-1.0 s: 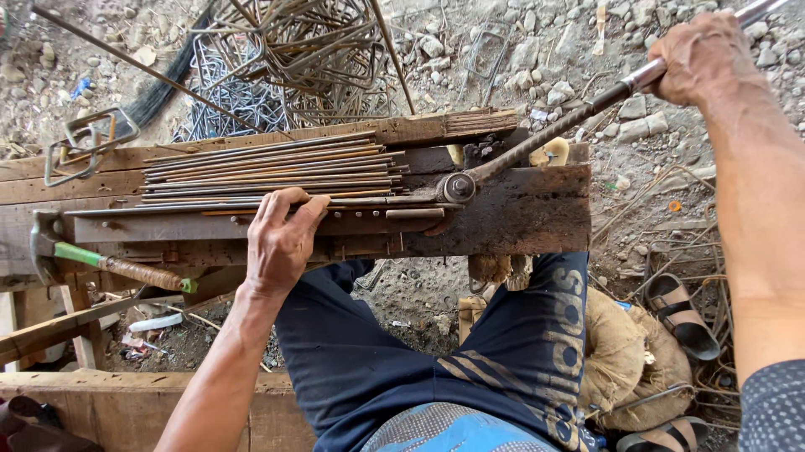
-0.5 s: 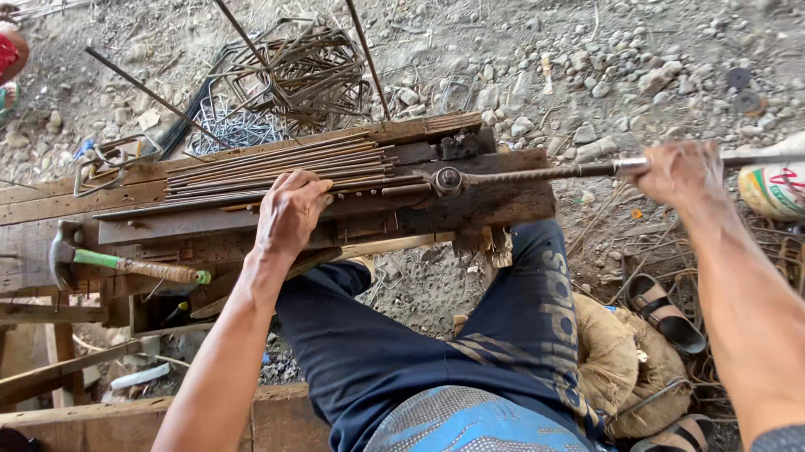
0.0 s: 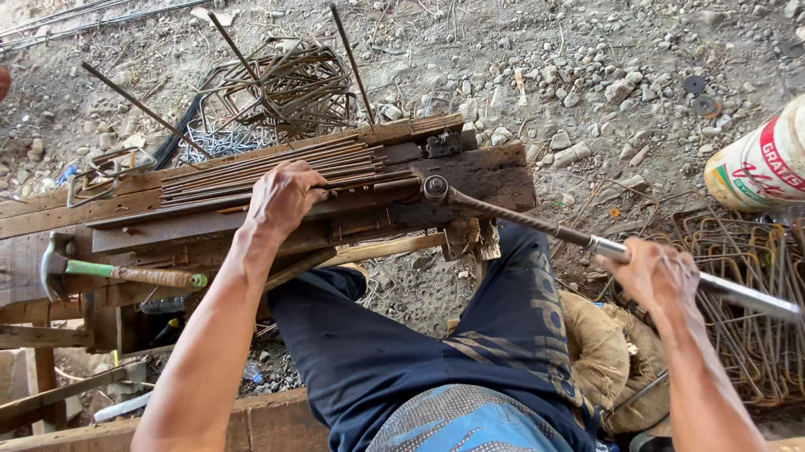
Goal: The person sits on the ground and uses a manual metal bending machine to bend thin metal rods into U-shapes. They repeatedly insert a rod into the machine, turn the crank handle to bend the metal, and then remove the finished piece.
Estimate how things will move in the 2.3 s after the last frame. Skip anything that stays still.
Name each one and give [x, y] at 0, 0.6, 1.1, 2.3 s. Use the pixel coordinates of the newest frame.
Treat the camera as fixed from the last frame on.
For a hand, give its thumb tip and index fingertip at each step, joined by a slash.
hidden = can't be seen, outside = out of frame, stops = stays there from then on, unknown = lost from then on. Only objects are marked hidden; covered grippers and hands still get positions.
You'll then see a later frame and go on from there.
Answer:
metal bender lever handle: [600, 246] [597, 164] [573, 119] [573, 119]
thin metal rod: [337, 186] [347, 188] [417, 157] [453, 174]
left hand: [325, 196]/[322, 187] [319, 189]/[327, 183] [427, 212]/[433, 202] [349, 205]/[349, 194]
right hand: [597, 260]/[626, 267] [591, 187]/[611, 144] [448, 253]/[437, 240] [524, 168]/[521, 168]

